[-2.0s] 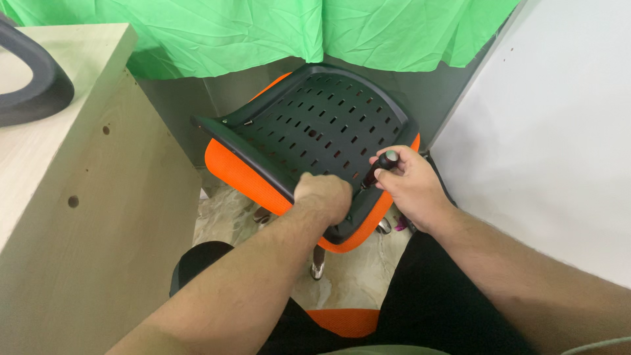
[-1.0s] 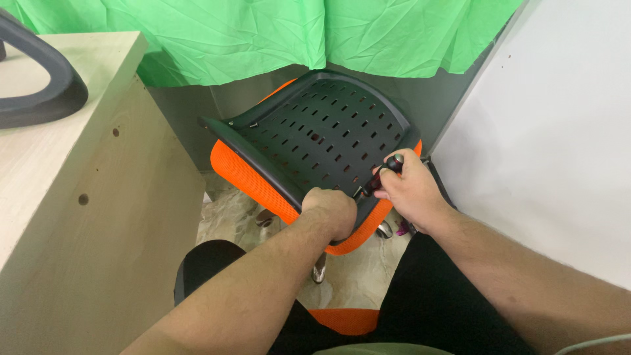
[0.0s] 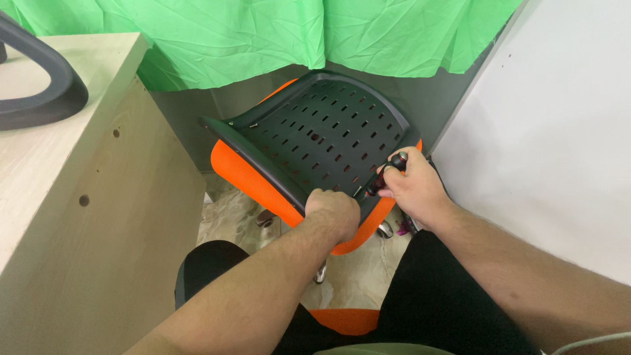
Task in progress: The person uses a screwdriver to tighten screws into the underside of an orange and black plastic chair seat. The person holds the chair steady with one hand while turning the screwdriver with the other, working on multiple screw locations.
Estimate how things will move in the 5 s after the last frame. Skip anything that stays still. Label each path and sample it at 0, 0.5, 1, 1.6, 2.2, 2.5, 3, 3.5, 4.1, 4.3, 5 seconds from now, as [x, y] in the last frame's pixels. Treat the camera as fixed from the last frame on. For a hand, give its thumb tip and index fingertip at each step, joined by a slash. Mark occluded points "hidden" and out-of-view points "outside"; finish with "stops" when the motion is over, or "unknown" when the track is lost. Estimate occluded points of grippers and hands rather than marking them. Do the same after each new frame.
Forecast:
red and black screwdriver: [377, 180] [376, 181] [372, 182] [370, 182] [364, 184] [365, 182] [360, 188] [360, 188] [360, 188] [361, 186] [364, 184]
left hand: [341, 224]/[340, 224] [344, 210]/[349, 204] [343, 213]/[345, 217] [367, 195]/[367, 184] [370, 207]/[353, 194] [363, 194]/[367, 177] [361, 182]/[365, 168] [360, 182]/[362, 169] [364, 182]/[365, 168] [365, 187]/[363, 169] [364, 194]/[358, 178]
right hand: [388, 168]/[388, 165] [388, 169]/[387, 163] [381, 174]/[378, 164] [376, 173]/[370, 156] [374, 175]/[363, 157] [373, 171]/[359, 158] [370, 163]/[355, 152] stops

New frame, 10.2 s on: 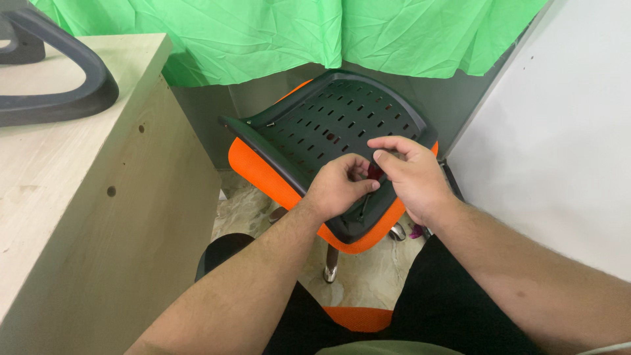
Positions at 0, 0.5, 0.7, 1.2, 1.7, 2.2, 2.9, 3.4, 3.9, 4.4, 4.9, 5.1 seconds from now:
left hand: [374, 188]/[368, 175] [375, 187]/[368, 173] [374, 180]/[375, 166] [374, 183]/[372, 164] [372, 183]/[372, 164] [373, 185]/[370, 166] [374, 182]/[371, 168] [374, 179]/[372, 168] [373, 177]/[371, 166] [372, 175]/[371, 164] stops

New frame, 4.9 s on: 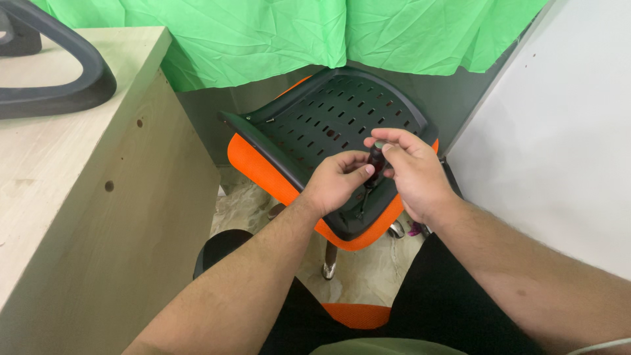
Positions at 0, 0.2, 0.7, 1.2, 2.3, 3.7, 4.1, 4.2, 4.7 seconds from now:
left hand: [370, 170]/[374, 159] [373, 171]/[374, 159] [373, 172]/[372, 158] [374, 176]/[371, 163] [372, 172]/[373, 159] [377, 182]/[373, 165] [373, 177]/[376, 162] stops

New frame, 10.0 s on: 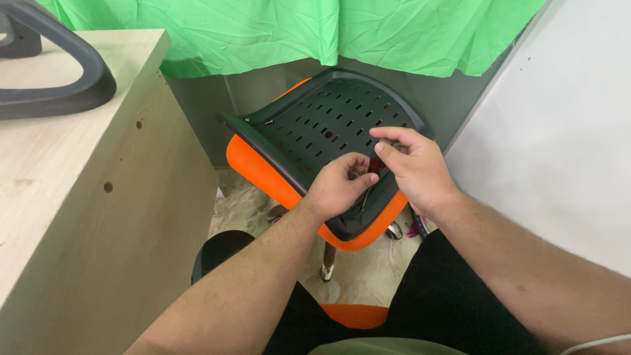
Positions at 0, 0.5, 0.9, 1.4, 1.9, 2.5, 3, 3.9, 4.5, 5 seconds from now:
right hand: [379, 147]/[370, 133] [383, 144]/[370, 132] [381, 146]/[371, 134] [388, 143]/[374, 133] [381, 146]/[373, 133] [383, 144]/[373, 133] [384, 139]/[380, 123] [379, 148]/[372, 132] [389, 141]/[379, 130] [379, 145]/[374, 131]

